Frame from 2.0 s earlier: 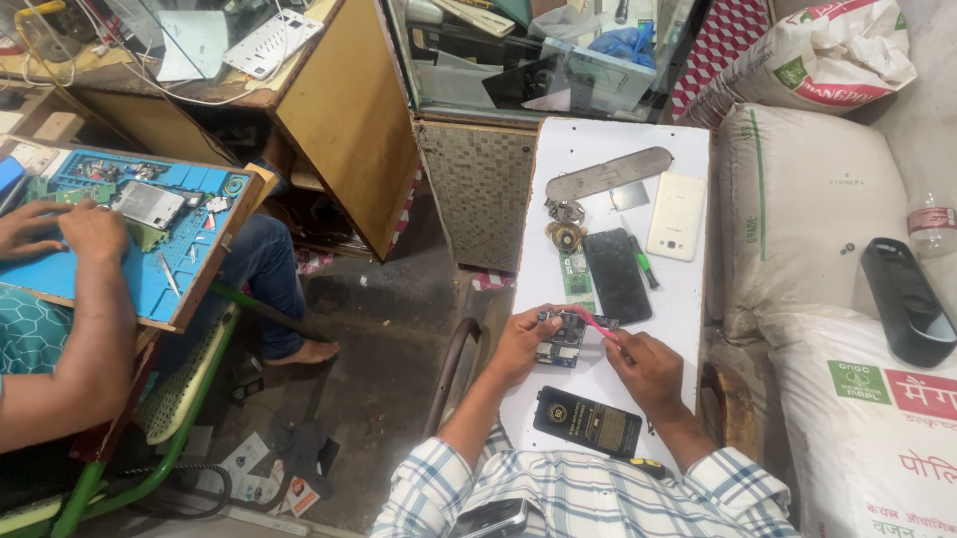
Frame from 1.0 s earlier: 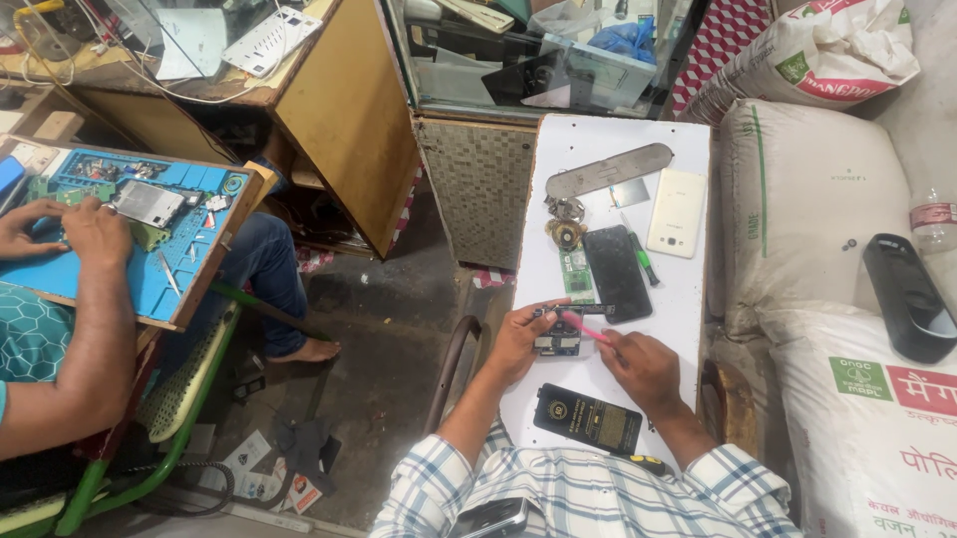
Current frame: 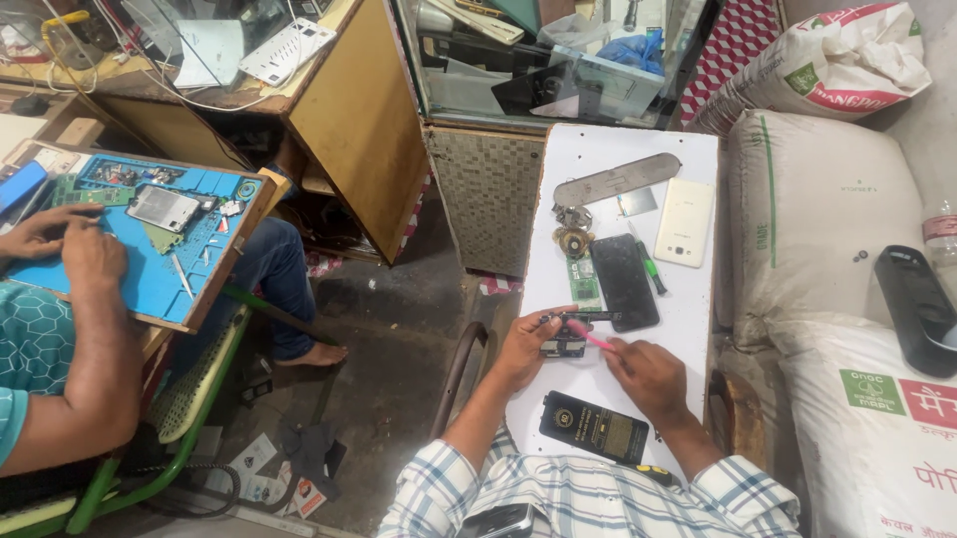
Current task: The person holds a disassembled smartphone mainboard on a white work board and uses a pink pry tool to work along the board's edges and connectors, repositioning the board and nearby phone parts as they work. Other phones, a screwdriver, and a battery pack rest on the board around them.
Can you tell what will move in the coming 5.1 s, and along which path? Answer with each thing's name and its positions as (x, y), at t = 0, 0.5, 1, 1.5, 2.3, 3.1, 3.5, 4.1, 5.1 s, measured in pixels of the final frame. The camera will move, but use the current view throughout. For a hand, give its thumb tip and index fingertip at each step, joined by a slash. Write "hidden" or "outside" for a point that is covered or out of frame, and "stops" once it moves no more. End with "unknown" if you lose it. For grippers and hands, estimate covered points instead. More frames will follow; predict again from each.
pink brush-like tool: (594, 339) (601, 334) (611, 325) (590, 341) (605, 331) (590, 341) (602, 331) (598, 335) (590, 342)

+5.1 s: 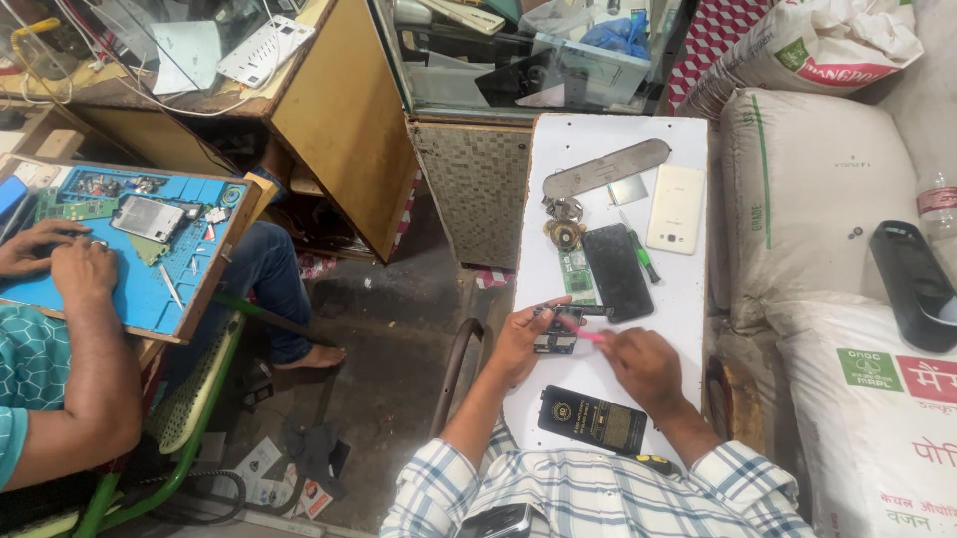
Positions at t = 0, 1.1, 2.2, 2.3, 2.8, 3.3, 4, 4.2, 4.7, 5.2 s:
blue smartphone mainboard: (556, 329) (555, 329) (573, 288) stops
pink brush-like tool: (586, 333) (585, 335) (590, 301) (608, 292) (589, 304) (590, 305) (583, 311) (580, 317) (583, 311) (590, 305)
left hand: (551, 310)/(570, 300) (549, 310)/(568, 300) (549, 282)/(569, 272) (547, 284)/(566, 276) (546, 283)/(568, 278) (555, 288)/(576, 284) (553, 282)/(569, 261) (553, 280)/(570, 263) (549, 274)/(565, 260) (553, 286)/(574, 269)
right hand: (598, 345)/(606, 336) (599, 347)/(605, 336) (616, 322)/(610, 301) (618, 318)/(614, 295) (614, 324)/(605, 304) (614, 327)/(605, 306) (607, 334)/(598, 311) (603, 338)/(594, 319) (605, 334)/(599, 314) (611, 328)/(604, 309)

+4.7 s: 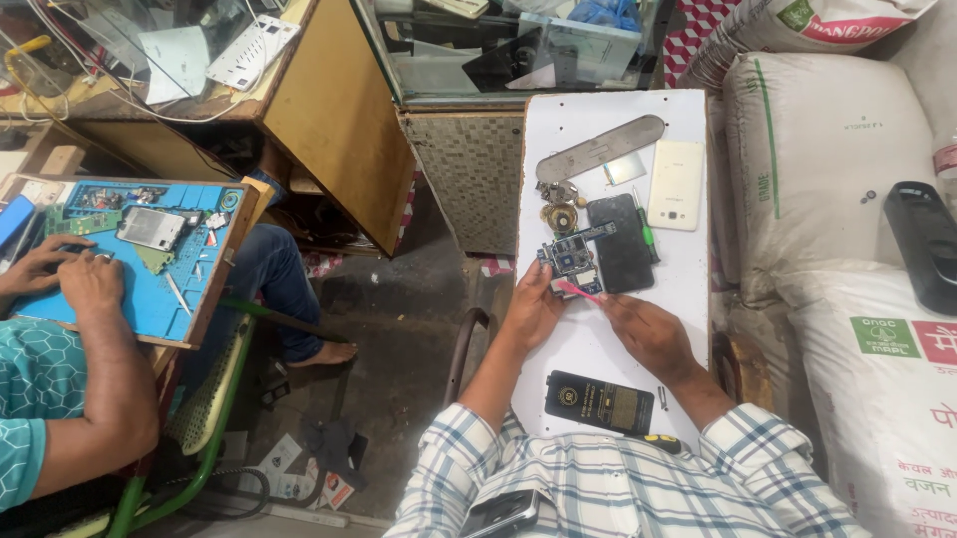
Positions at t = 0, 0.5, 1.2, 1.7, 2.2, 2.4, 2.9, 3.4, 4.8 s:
blue smartphone mainboard: (573, 262) (575, 269) (575, 266) (575, 269) (580, 274) (584, 278) stops
pink brush-like tool: (585, 294) (592, 288) (590, 293) (601, 284) (609, 277) (599, 287) (624, 271) (611, 280) (623, 272)
left hand: (549, 260)/(565, 244) (554, 271)/(574, 253) (550, 265)/(576, 259) (546, 265)/(579, 261) (552, 267)/(583, 266) (556, 268)/(589, 271) stops
right hand: (608, 316)/(601, 296) (615, 310)/(606, 291) (617, 311)/(607, 289) (617, 307)/(611, 286) (623, 304)/(620, 282) (624, 307)/(619, 285) (630, 298)/(631, 276) stops

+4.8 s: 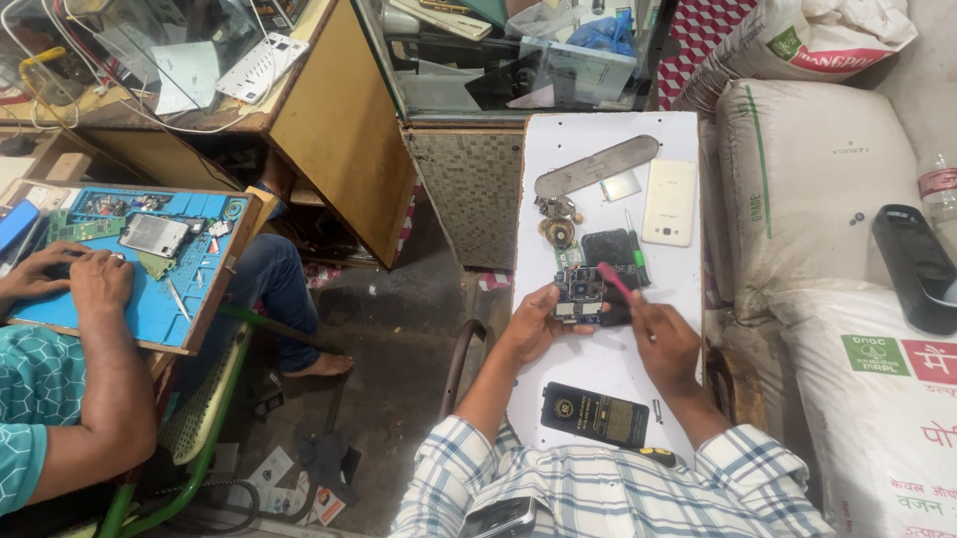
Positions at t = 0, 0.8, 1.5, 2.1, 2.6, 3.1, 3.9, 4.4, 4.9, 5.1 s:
blue smartphone mainboard: (580, 294) (584, 297) (579, 291) (574, 284) (572, 279) (574, 275) (584, 268) (619, 237) (616, 232) (615, 230)
pink brush-like tool: (619, 285) (608, 294) (600, 299) (600, 300) (580, 314) (602, 301) (629, 285) (655, 260) (656, 256) (667, 249)
left hand: (553, 284)/(587, 284) (557, 283)/(588, 291) (552, 282)/(585, 288) (547, 279)/(579, 274) (544, 277)/(579, 269) (546, 276)/(582, 268) (563, 267)/(580, 256) (596, 232)/(606, 216) stops
right hand: (628, 314)/(627, 292) (619, 320)/(618, 299) (614, 323)/(611, 303) (615, 326)/(610, 304) (610, 328)/(604, 311) (619, 323)/(611, 305) (638, 310)/(634, 292) (662, 280)/(659, 260) (670, 279)/(666, 259) (671, 281)/(669, 262)

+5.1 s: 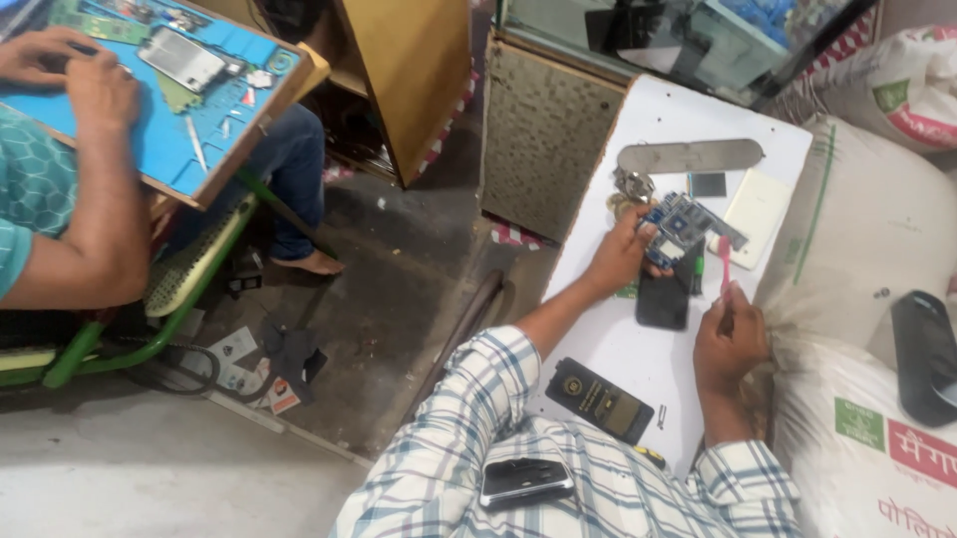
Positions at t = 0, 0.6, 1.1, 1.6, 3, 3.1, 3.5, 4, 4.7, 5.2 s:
blue smartphone mainboard: (680, 229) (687, 250) (687, 249) (687, 252) (700, 215) stops
pink brush-like tool: (725, 266) (695, 269) (712, 266) (691, 261) (715, 222) (729, 218) (708, 222) (707, 225) (735, 223) (733, 230)
left hand: (659, 218)/(666, 207) (667, 235)/(680, 219) (670, 238)/(673, 233) (670, 238)/(673, 232) (689, 203)/(691, 199) (688, 200)/(690, 196) (686, 198)/(686, 189) (687, 195)/(689, 188) (686, 198)/(688, 191) (681, 204)/(687, 189)
right hand: (715, 299)/(723, 280) (698, 299)/(703, 279) (705, 290)/(712, 274) (705, 280)/(712, 263) (721, 237)/(728, 214) (723, 237)/(731, 214) (714, 240)/(720, 217) (720, 237)/(727, 214) (730, 239)/(739, 221) (732, 245)/(736, 244)

